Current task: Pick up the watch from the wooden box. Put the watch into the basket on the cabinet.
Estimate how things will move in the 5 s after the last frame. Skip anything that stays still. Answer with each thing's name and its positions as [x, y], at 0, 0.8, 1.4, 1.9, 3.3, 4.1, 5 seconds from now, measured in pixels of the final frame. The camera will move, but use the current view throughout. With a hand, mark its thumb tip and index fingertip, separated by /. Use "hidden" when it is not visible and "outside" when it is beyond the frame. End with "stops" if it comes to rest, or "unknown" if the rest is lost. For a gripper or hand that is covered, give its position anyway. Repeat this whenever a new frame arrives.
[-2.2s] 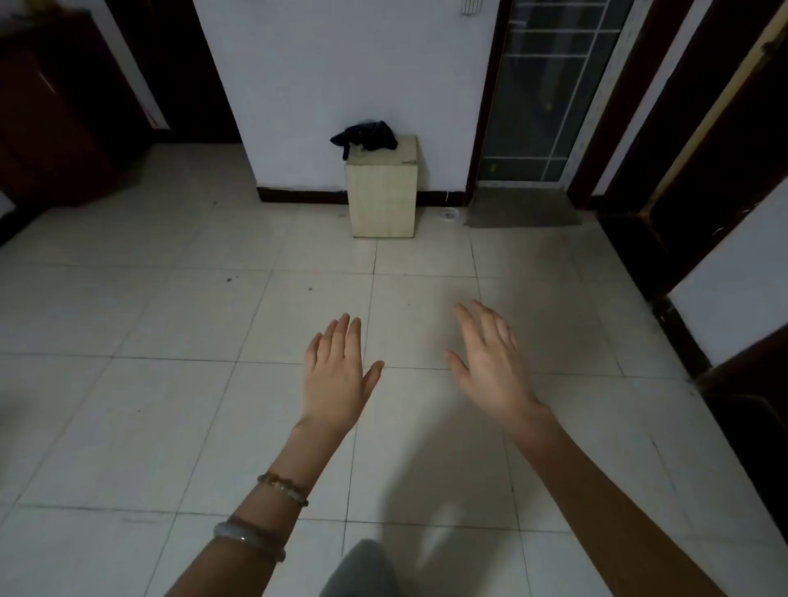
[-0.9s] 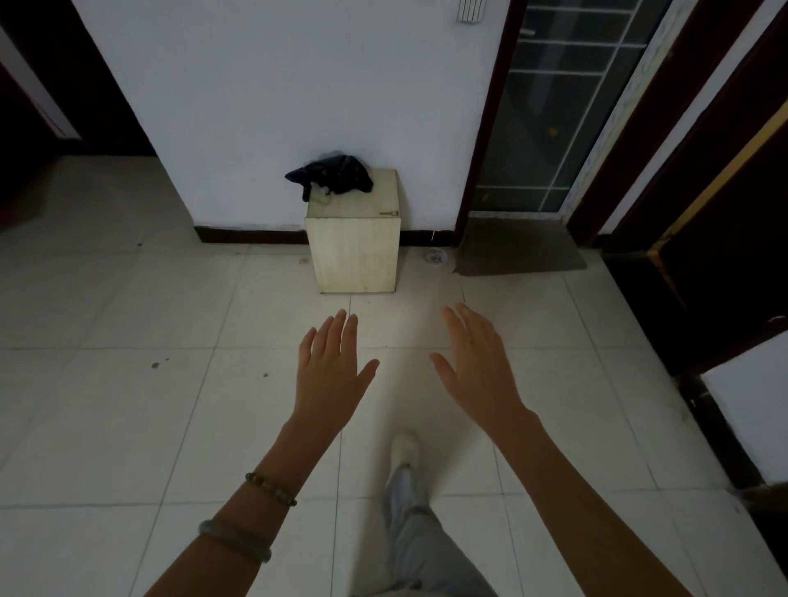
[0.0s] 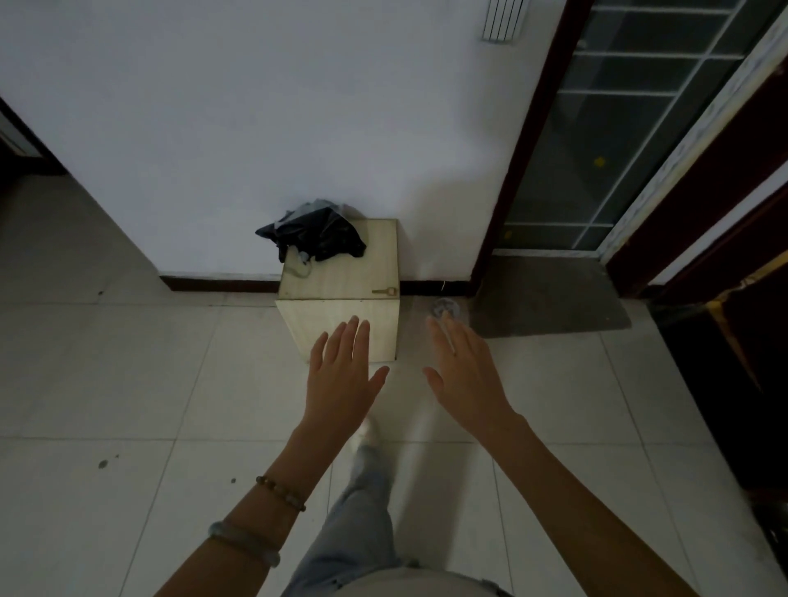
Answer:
gold wristwatch: [387, 292] [387, 292] [387, 292] [387, 292] [351, 208] [223, 234] outside
left hand: [384, 368]/[360, 326] [361, 266]/[349, 240] [368, 274]/[357, 257] [373, 306]/[362, 293] [329, 235]/[305, 218] [215, 270]/[163, 263] outside
right hand: [422, 367]/[432, 315] [405, 239]/[404, 220] [403, 253]/[402, 240] [390, 290]/[392, 285] [351, 205]/[350, 200] [214, 220]/[208, 216] outside

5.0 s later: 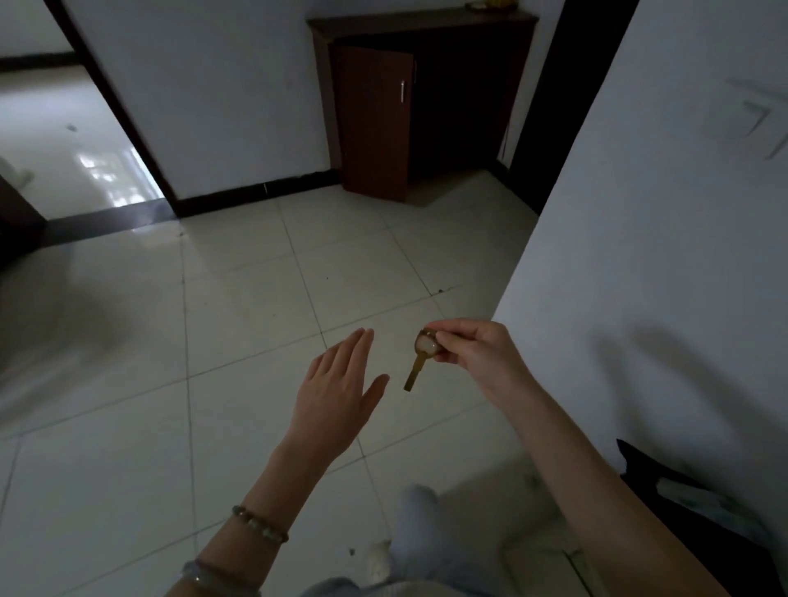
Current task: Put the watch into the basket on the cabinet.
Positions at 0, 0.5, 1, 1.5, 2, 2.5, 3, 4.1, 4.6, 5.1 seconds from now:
gold wristwatch: [421, 356] [394, 205] [408, 136] [434, 69] [464, 49] [505, 17] [514, 7] outside outside outside
left hand: [383, 376]/[365, 336] [367, 222]/[356, 199] [388, 151]/[380, 136] [417, 79]/[414, 76] [446, 68]/[444, 56] [493, 29]/[493, 18] [502, 17]/[503, 7] outside outside outside
right hand: [438, 337]/[426, 327] [405, 196]/[398, 187] [418, 128]/[412, 123] [443, 67]/[440, 57] [472, 46]/[469, 41] [512, 14]/[510, 8] [521, 3]/[518, 2] outside outside outside

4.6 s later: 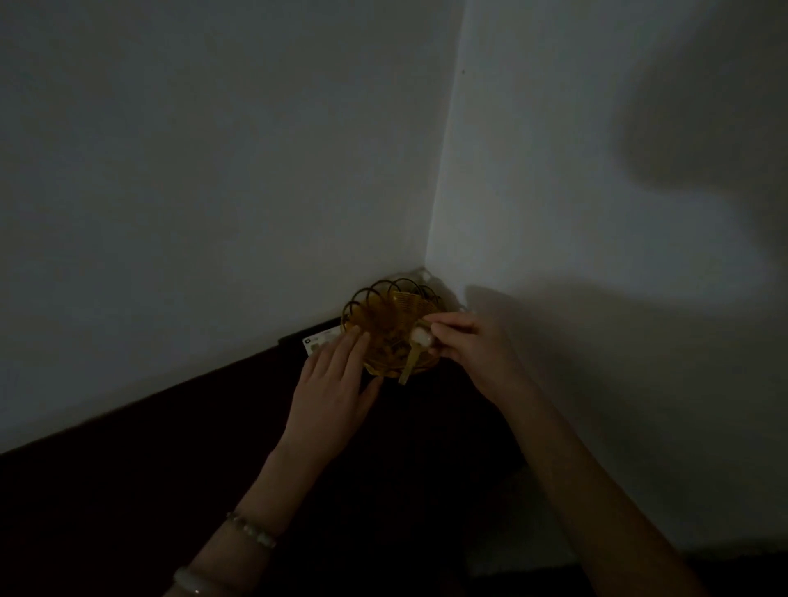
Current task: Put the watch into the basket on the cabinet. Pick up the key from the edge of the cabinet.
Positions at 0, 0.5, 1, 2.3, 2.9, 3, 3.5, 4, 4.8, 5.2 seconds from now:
gold wristwatch: [416, 347] [405, 334] [404, 335] [399, 366] hidden hidden hidden hidden hidden hidden
left hand: [376, 382]/[361, 339] [369, 384]/[357, 341] [371, 383]/[359, 341] [132, 472]/[48, 444] unknown
right hand: [431, 327]/[422, 319] [412, 320]/[405, 315] [409, 332]/[413, 332] [180, 430]/[160, 358] unknown

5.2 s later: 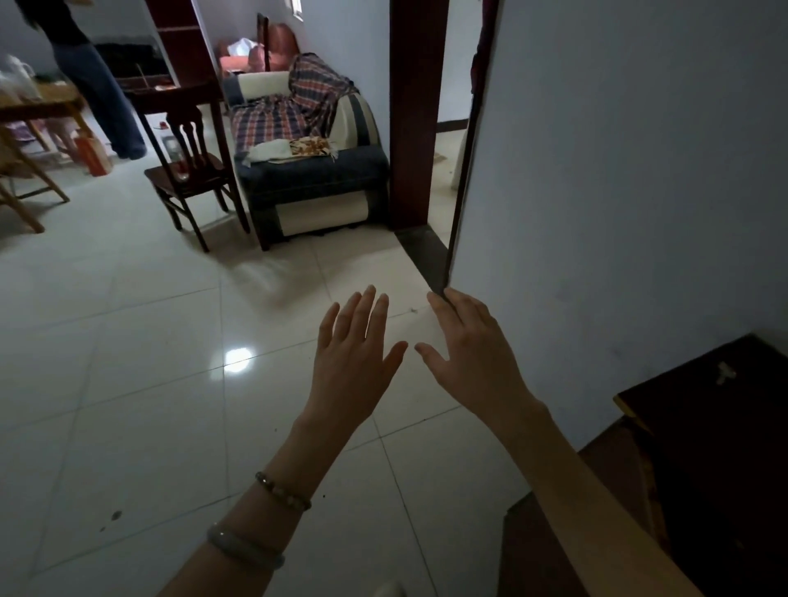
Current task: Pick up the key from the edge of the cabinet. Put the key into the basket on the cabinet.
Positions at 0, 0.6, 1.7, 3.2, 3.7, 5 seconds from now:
small silver key: [725, 372] [725, 372] [725, 372] [727, 371] [734, 367] [532, 583]
left hand: [403, 343]/[378, 299] [428, 294]/[412, 253] [621, 252]/[621, 220] [672, 348]/[713, 349] [677, 347]/[720, 348] [632, 564]/outside
right hand: [415, 347]/[432, 295] [429, 296]/[449, 256] [619, 254]/[652, 228] [715, 364]/[738, 376] [735, 367]/[729, 370] outside/[544, 566]

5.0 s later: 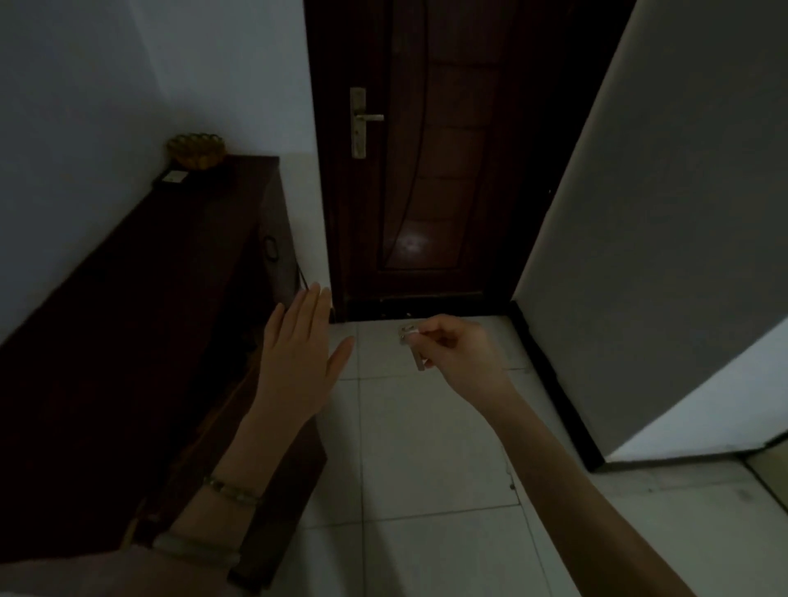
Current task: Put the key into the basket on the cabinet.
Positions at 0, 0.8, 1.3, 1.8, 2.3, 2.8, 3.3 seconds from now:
small silver key: [412, 343] [406, 224] [363, 183] [321, 144] [257, 128] [202, 136] hidden
left hand: [355, 330]/[323, 298] [368, 216]/[344, 197] [336, 179]/[316, 166] [300, 150]/[278, 137] [244, 140]/[220, 129] [206, 141]/[182, 139] [196, 146]/[172, 147]
right hand: [408, 335]/[409, 337] [408, 207]/[407, 207] [364, 167]/[361, 165] [321, 131]/[320, 132] [257, 120]/[255, 118] [200, 134]/[202, 130] [198, 154]/[201, 158]

